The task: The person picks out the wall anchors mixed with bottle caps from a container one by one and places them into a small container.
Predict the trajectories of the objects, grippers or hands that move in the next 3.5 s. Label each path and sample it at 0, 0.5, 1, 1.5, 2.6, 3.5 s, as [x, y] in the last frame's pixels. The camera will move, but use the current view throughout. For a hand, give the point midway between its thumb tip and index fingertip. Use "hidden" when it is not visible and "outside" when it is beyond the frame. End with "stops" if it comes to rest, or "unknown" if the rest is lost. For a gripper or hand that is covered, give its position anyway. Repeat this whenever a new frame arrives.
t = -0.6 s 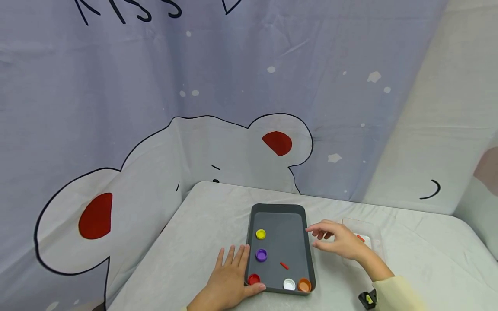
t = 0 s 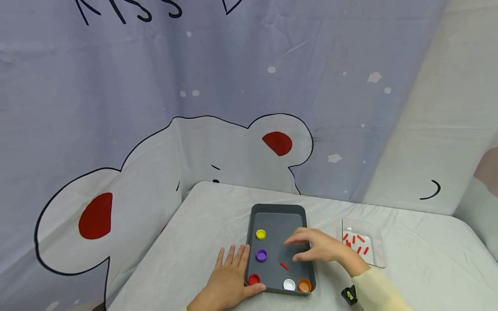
red wall anchor: [284, 265] [284, 265] [284, 265] [284, 265] [295, 244] [335, 239]
right hand: [286, 250] [280, 262] [280, 265] [281, 265] [291, 244] [327, 238]

